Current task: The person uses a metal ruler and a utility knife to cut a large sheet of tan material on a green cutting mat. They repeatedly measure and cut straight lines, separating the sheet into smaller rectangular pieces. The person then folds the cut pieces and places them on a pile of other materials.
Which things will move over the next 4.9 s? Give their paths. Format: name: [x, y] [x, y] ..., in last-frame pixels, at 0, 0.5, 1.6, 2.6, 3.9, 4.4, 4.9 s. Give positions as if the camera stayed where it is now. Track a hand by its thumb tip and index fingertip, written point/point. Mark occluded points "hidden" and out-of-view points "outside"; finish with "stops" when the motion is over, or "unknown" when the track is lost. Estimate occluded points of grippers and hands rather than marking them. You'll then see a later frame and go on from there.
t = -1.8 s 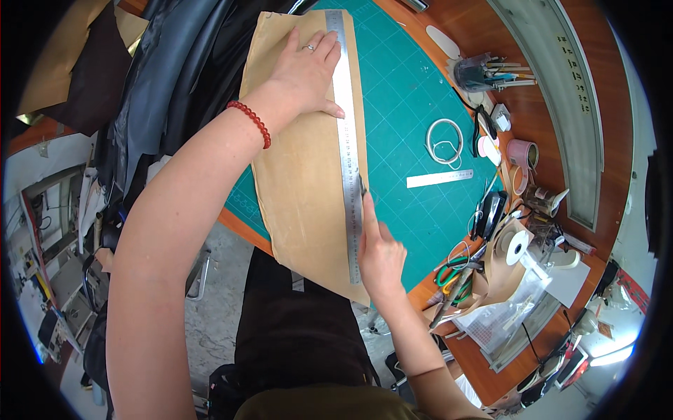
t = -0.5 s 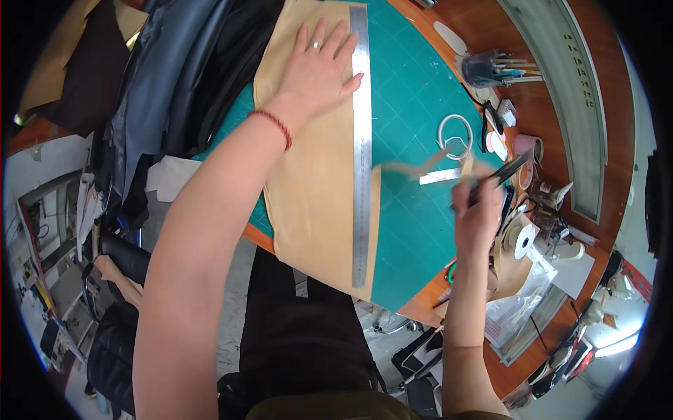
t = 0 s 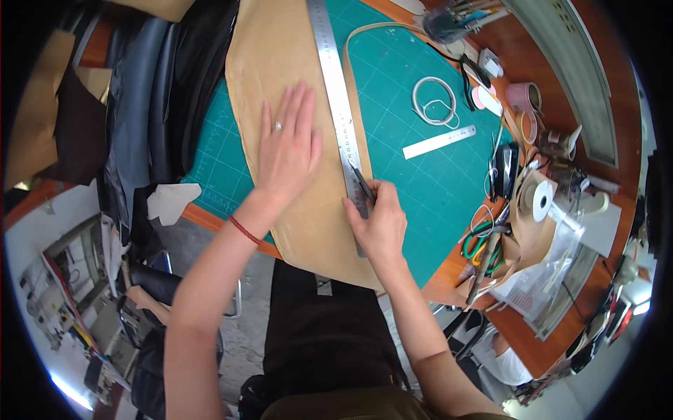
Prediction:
long steel ruler: [343, 121] [429, 140] [357, 178] [359, 183] [347, 179] [355, 181] [357, 177]
black utility knife: [365, 187] [440, 274] [383, 283] [385, 292] [379, 289] [427, 239] [456, 145]
large tan leather sheet: [300, 131] [318, 141] [312, 163] stops
left hand: [320, 126]/[313, 85] [309, 64]/[298, 32] [309, 105]/[324, 79] [320, 105]/[320, 77] unknown
right hand: [348, 202]/[372, 187] [419, 270]/[435, 255] [372, 283]/[385, 268] [392, 290]/[403, 257] [375, 297]/[391, 287] [438, 234]/[434, 222] [449, 148]/[455, 141]

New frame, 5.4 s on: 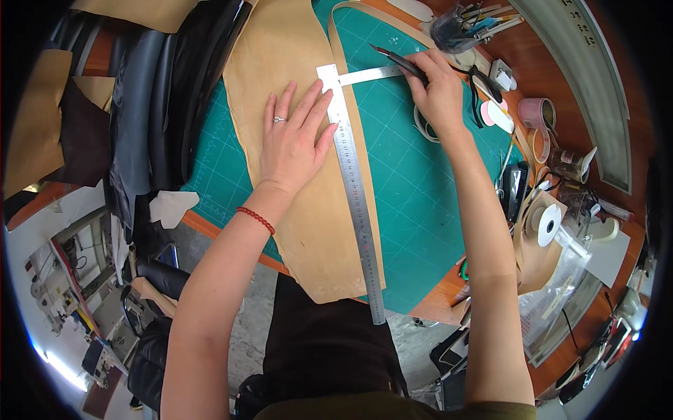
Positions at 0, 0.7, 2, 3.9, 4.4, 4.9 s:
long steel ruler: [354, 190] [352, 189] [361, 187] hidden hidden [364, 201]
short steel ruler: [382, 72] [379, 75] [423, 209] [414, 222] [413, 222] [419, 258]
black utility knife: [405, 64] [401, 68] [446, 202] [442, 217] [441, 217] [441, 258]
left hand: [331, 125]/[329, 93] [332, 128]/[328, 92] [330, 103]/[325, 72] unknown
right hand: [408, 72]/[407, 63] [406, 75]/[406, 69] [450, 203]/[448, 193] [440, 217]/[439, 211] [440, 219]/[437, 212] [446, 254]/[443, 246]

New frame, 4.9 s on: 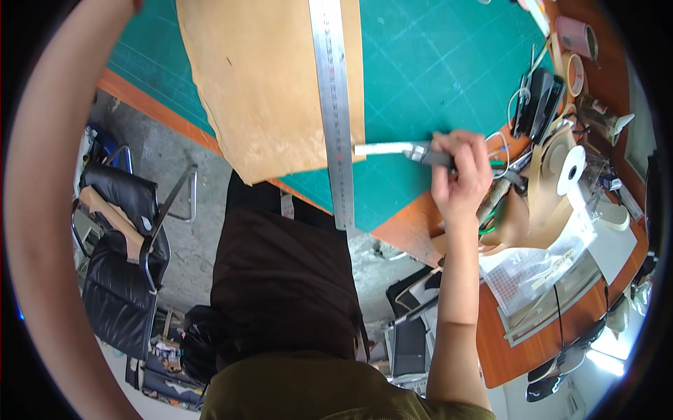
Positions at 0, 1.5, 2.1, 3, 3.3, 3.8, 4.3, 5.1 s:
long steel ruler: [330, 58] [330, 16] [332, 23] [330, 41] [328, 39] [324, 46] [320, 63] [320, 63]
short steel ruler: [401, 148] [486, 114] stops
black utility knife: [433, 157] outside [351, 15] [351, 135] [352, 172] [373, 230] [440, 274] [467, 313]
thin tan leather strip: hidden hidden hidden hidden hidden hidden [504, 219] [444, 289]
left hand: outside outside [328, 50]/outside [331, 112]/[358, 16] [332, 113]/[356, 16] [340, 73]/[346, 14] [422, 250]/[431, 242] [461, 245]/[457, 234]
right hand: [441, 155]/[440, 140] [359, 12]/outside [362, 59]/[361, 1] [358, 172]/[362, 123] [359, 206]/[360, 165] [371, 243]/[387, 222] [411, 281]/[442, 260] [442, 333]/[443, 313]

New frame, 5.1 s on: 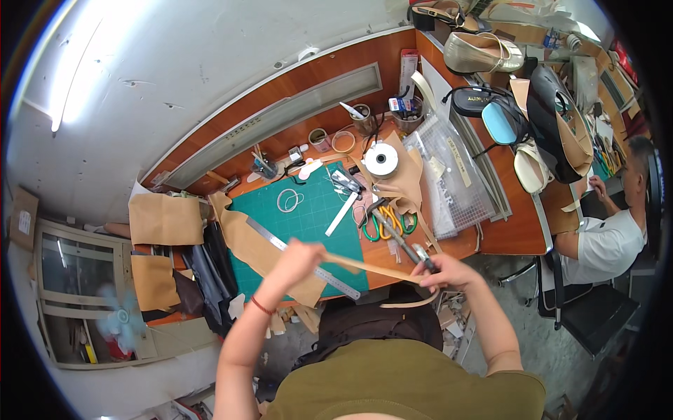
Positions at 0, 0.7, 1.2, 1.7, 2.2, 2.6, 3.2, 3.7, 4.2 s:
long steel ruler: [303, 262] [300, 259] [296, 250] [317, 245] [322, 251] [324, 248] [325, 249] [323, 247] [318, 243]
black utility knife: [427, 260] [366, 288] [346, 278] [378, 274] [366, 278] [369, 270] [370, 271] [379, 272] [371, 265]
large tan leather sheet: [260, 253] [264, 253] [272, 259] [277, 257] [276, 257] [277, 257] [279, 255] [285, 254] [285, 262]
thin tan leather strip: [370, 269] [384, 181] stops
left hand: [321, 257]/[320, 256] [305, 281]/[286, 261] [319, 303]/[303, 283] [333, 317]/[320, 296] [332, 317]/[320, 295] [331, 316]/[320, 296] [309, 294]/[294, 275] [291, 263]/[271, 252] [309, 278]/[287, 270]
right hand: [419, 283]/[415, 276] [360, 293]/[367, 278] [348, 284]/[352, 273] [366, 282]/[368, 277] [357, 286]/[358, 283] [358, 278]/[359, 281] [361, 279]/[360, 277] [369, 280]/[372, 282] [362, 271]/[365, 278]

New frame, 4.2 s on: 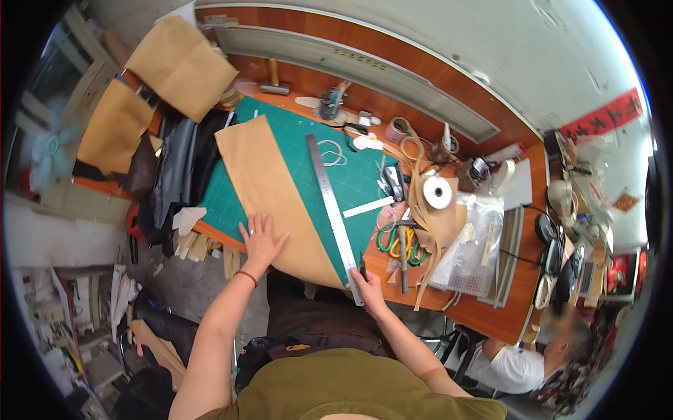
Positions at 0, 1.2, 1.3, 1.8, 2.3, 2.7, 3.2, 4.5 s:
long steel ruler: [335, 218] [283, 186] [283, 186] [288, 196] [287, 191] [287, 189] [289, 190] [282, 177]
short steel ruler: [369, 207] [369, 207] [369, 207] [369, 207] [369, 207] [369, 207] [370, 210] [285, 118]
black utility knife: [363, 269] [322, 260] [321, 261] [325, 258] [322, 249] [324, 245] [375, 214] [295, 112]
left hand: [286, 238]/[267, 215] [258, 117]/[252, 115] [260, 114]/[254, 114] [263, 137]/[255, 120] [272, 157]/[264, 138] stops
right hand: [353, 270]/[347, 276] [313, 261]/[316, 251] [313, 262]/[316, 251] [315, 257]/[318, 255] [315, 249]/[321, 249] [318, 245]/[326, 247] [376, 227]/[377, 216] [296, 116]/[295, 112]

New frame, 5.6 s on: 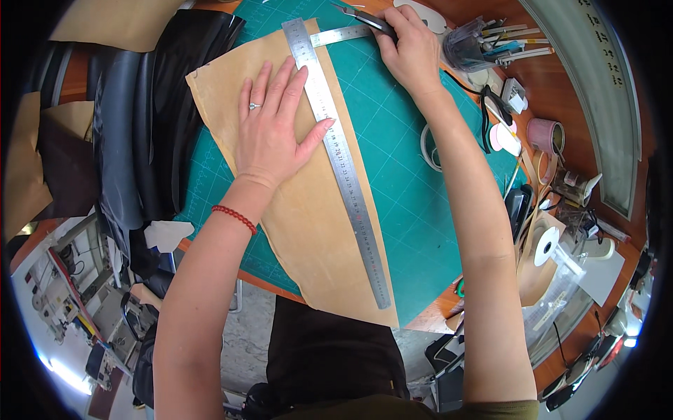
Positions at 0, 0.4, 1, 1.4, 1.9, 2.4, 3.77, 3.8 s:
long steel ruler: [344, 164] [344, 164] [344, 164] [345, 163] [348, 168] [344, 153] [353, 177] [351, 177]
short steel ruler: [352, 33] [353, 32] [354, 32] [353, 31] [356, 31] [417, 199] [421, 210] [421, 210]
black utility knife: [374, 22] [376, 20] [379, 21] [380, 21] [383, 23] [448, 198] [376, 287] [376, 285]
right hand: [377, 29]/[377, 21] [384, 33]/[387, 22] [386, 32]/[388, 24] [385, 32]/[388, 23] [388, 34]/[390, 24] [444, 196]/[444, 187] [377, 281]/[389, 268] [375, 282]/[388, 270]

